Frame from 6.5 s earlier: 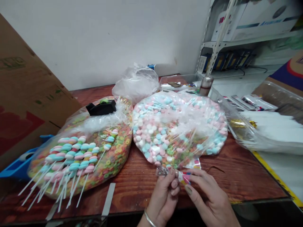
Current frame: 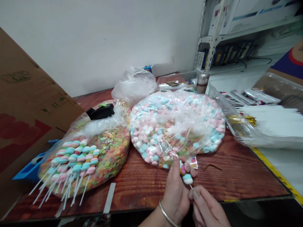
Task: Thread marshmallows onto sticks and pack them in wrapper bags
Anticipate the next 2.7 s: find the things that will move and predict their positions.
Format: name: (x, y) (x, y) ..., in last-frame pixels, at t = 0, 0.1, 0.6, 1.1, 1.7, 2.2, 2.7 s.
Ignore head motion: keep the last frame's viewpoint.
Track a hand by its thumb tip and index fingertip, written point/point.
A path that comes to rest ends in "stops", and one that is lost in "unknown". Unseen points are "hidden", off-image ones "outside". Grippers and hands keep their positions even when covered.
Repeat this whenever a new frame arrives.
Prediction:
clear printed wrapper bag: (171, 155) (172, 154) (172, 162) (174, 164) (173, 161) (176, 164) (174, 169)
pastel marshmallow skewer: (187, 177) (188, 175) (182, 178) (181, 175) (180, 171) (180, 171) (178, 176)
left hand: (176, 157)/(184, 162) (176, 158)/(185, 161) (169, 147)/(171, 152) (173, 150)/(174, 150) (177, 154)/(178, 152) (176, 154)/(181, 157) (167, 146)/(169, 147)
right hand: (193, 190)/(191, 202) (194, 189)/(192, 200) (194, 194)/(189, 205) (193, 186)/(189, 198) (192, 185)/(189, 195) (193, 188)/(192, 201) (195, 193)/(191, 208)

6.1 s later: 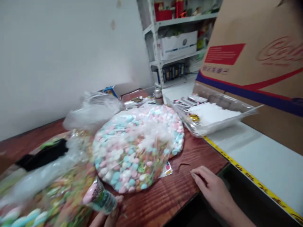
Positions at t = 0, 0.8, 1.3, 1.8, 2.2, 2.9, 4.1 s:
clear printed wrapper bag: hidden (132, 191) (149, 181) (153, 178) (162, 177) (169, 169) (173, 183)
pastel marshmallow skewer: hidden (133, 193) (150, 183) (154, 179) (162, 179) (169, 170) (172, 183)
gold twist tie: hidden hidden hidden hidden (172, 189) (161, 184) hidden
right hand: (194, 173)/(190, 175) (185, 168)/(185, 173) (185, 174)/(182, 175) (183, 178)/(178, 180) (180, 189)/(174, 189) (169, 192)/(169, 199) (167, 187)/(167, 190)

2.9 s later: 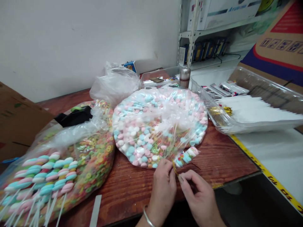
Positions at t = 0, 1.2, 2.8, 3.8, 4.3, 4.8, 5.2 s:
clear printed wrapper bag: (186, 158) (190, 172) hidden hidden hidden hidden hidden
pastel marshmallow skewer: (185, 158) (189, 172) hidden hidden hidden hidden hidden
clear printed wrapper bag: hidden hidden (179, 158) (183, 172) (162, 172) (155, 173) (153, 174)
left hand: (173, 168)/(178, 175) (179, 175)/(186, 170) (149, 207)/(151, 207) (181, 167)/(180, 165) (156, 164)/(158, 171) (150, 167)/(151, 170) (152, 167)/(148, 159)
right hand: (183, 179)/(181, 185) (182, 174)/(181, 177) (187, 163)/(183, 163) (189, 173)/(190, 177) (188, 181)/(178, 174) (172, 192)/(169, 174) (168, 188)/(162, 185)

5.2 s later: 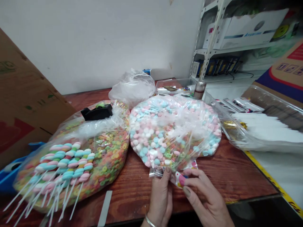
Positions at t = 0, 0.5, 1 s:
left hand: (170, 167)/(164, 159) (172, 171)/(170, 173) (171, 169)/(167, 168)
right hand: (186, 189)/(180, 186) (183, 186)/(178, 179) (182, 184)/(177, 185)

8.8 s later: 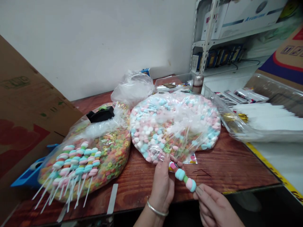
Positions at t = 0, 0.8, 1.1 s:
left hand: (168, 154)/(172, 157) (170, 156)/(180, 164) (171, 157)/(175, 151)
right hand: (197, 188)/(195, 202) (194, 194)/(195, 206) (197, 194)/(197, 205)

